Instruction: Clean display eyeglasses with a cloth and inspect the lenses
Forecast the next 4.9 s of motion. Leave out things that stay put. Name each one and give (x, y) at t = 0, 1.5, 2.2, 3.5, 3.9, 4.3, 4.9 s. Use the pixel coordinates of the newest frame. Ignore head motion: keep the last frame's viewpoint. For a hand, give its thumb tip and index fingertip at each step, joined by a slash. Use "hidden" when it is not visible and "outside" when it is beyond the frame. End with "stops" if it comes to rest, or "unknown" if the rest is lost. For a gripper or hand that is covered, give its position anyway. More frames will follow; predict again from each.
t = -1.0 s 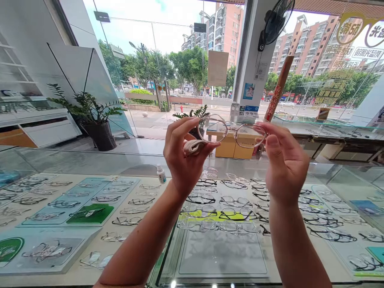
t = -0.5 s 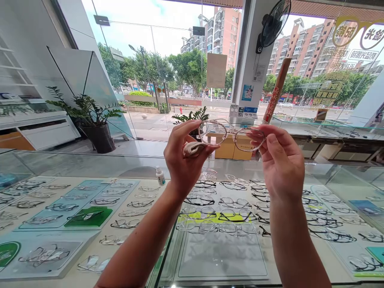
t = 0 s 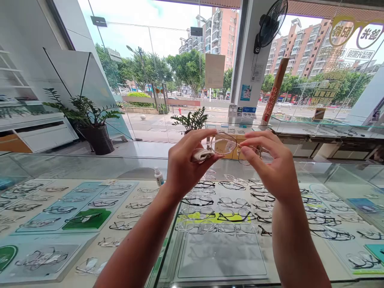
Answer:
clear pink-framed eyeglasses: (239, 146) (225, 146) hidden (231, 181) (231, 181) (231, 181) hidden
beige cleaning cloth: (202, 155) (208, 153) hidden hidden hidden hidden (193, 164)
left hand: (225, 154)/(216, 134) (230, 150)/(224, 154) unknown
right hand: (244, 148)/(241, 148) (234, 151)/(229, 153) (249, 147)/(283, 172) (242, 151)/(278, 172) (239, 152)/(275, 173) (236, 154)/(265, 185) (202, 226)/(210, 235)

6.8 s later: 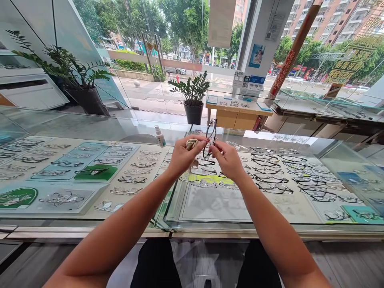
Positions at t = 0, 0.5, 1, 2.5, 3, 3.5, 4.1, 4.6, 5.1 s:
black round-framed eyeglasses: (210, 139) (208, 142) (208, 140) (191, 127) (209, 139) (216, 138) (219, 137) stops
beige cleaning cloth: (191, 150) (193, 156) (193, 148) (185, 148) (194, 149) (187, 154) (162, 166) (164, 160) (164, 160)
small white spray bottle: (160, 137) (160, 137) (160, 137) (160, 137) (160, 137) (160, 137) (160, 137) (159, 134) (181, 138)
left hand: (208, 142)/(207, 143) (211, 146)/(207, 146) (210, 145)/(206, 146) (196, 130)/(195, 132) (212, 145)/(210, 146) (199, 140)/(201, 137) (174, 146)/(167, 143) (168, 138)/(159, 132) (185, 125)/(187, 138)
right hand: (209, 146)/(213, 156) (211, 145)/(211, 155) (232, 135)/(239, 124) (219, 146)/(218, 147) (206, 151)/(207, 142) (210, 148)/(211, 143) (213, 147)/(212, 142) (216, 145)/(212, 143) (216, 144)/(211, 142)

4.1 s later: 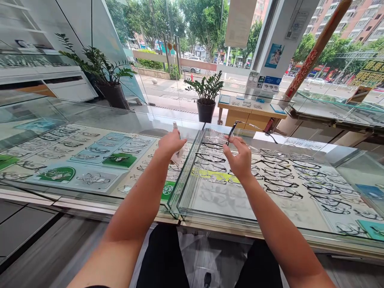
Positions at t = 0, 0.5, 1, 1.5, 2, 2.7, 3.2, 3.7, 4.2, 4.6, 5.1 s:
black round-framed eyeglasses: (230, 136) (231, 136) (231, 136) (222, 144) (217, 149) (228, 140) (227, 141) (227, 141) (226, 141) (228, 140) (235, 137)
beige cleaning cloth: (176, 158) (179, 153) (179, 153) (179, 153) (179, 153) (179, 153) (179, 153) (179, 153) (179, 154) (190, 135) (213, 150)
small white spray bottle: (176, 130) (174, 129) (200, 131) (197, 134) (208, 143) (207, 140) (164, 125) (165, 129) stops
left hand: (187, 142)/(180, 138) (182, 134)/(174, 127) (200, 122)/(201, 135) (194, 117)/(198, 145) (213, 133)/(207, 152) (210, 130)/(206, 152) (173, 128)/(167, 125) (172, 132)/(166, 130) (190, 150)/(183, 145) (188, 126)/(185, 128) (218, 138)/(220, 142)
right hand: (225, 145)/(223, 140) (227, 143)/(224, 141) (227, 142)/(223, 140) (221, 145)/(217, 149) (218, 149)/(214, 156) (228, 139)/(222, 143) (230, 139)/(223, 143) (228, 139)/(222, 144) (227, 140)/(222, 143) (230, 140)/(224, 142) (237, 136)/(231, 139)

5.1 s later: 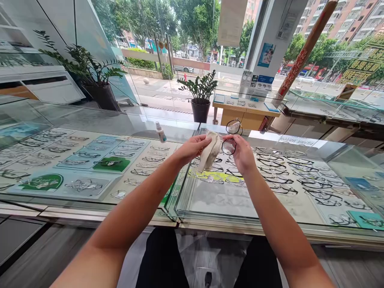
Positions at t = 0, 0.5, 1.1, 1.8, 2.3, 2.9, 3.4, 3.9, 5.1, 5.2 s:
black round-framed eyeglasses: (231, 137) (228, 139) (225, 140) (226, 139) (225, 139) stops
beige cleaning cloth: (209, 150) (214, 156) (217, 156) (218, 156) (219, 157) (218, 157) (218, 158) (216, 158) stops
left hand: (214, 138)/(216, 142) (221, 143)/(222, 152) (223, 152)/(222, 153) (226, 155)/(224, 154) (226, 157)/(226, 153) (226, 156)/(225, 155) (227, 157)/(223, 156) (227, 154)/(223, 157) stops
right hand: (233, 135)/(227, 138) (229, 137)/(224, 142) (226, 138)/(221, 142) (229, 138)/(223, 141) (228, 138)/(223, 142) (228, 138)/(223, 142) (227, 139)/(222, 142) (227, 138)/(221, 142) (223, 141)/(224, 144) (223, 141)/(223, 143)

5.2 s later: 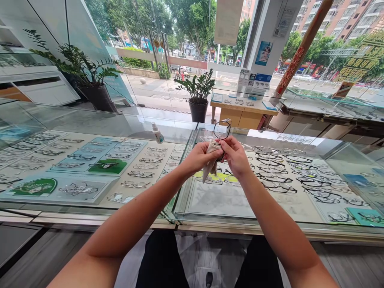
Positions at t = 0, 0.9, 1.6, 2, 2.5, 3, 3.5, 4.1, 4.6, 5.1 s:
beige cleaning cloth: (211, 160) (213, 157) (214, 160) (213, 159) (210, 159) (214, 162) (215, 160) (216, 160) (212, 161) (207, 151)
left hand: (226, 153)/(221, 154) (228, 155)/(222, 150) (223, 148)/(220, 156) (226, 157)/(223, 154) (223, 146)/(222, 147) (222, 145)/(219, 157) (228, 157)/(223, 155) (225, 151)/(223, 153) (221, 142)/(222, 150) (210, 133)/(210, 141)

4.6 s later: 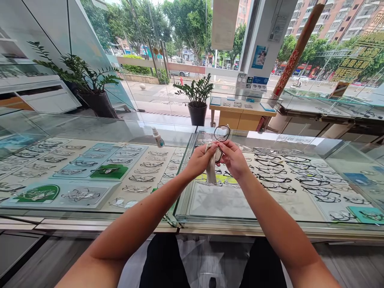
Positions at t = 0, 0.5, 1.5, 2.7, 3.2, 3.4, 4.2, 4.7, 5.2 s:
black round-framed eyeglasses: (220, 143) (224, 140) (216, 149) (216, 150) (215, 152) (216, 152) (214, 153) stops
beige cleaning cloth: (211, 163) (206, 153) (205, 154) (204, 156) (205, 153) (205, 152) (207, 153) (206, 153) (205, 156)
left hand: (219, 144)/(221, 152) (209, 136)/(209, 144) (206, 133)/(208, 141) (213, 144)/(211, 147) (210, 141)/(211, 147) (213, 147)/(215, 144) (214, 149)/(212, 147) (215, 149)/(211, 147) (209, 139)/(210, 151)
right hand: (220, 144)/(218, 146) (224, 140)/(226, 143) (216, 148)/(219, 151) (215, 149)/(218, 153) (214, 151)/(217, 155) (215, 150)/(219, 154) (214, 150)/(217, 155) (213, 152)/(216, 157) (213, 154)/(218, 157)

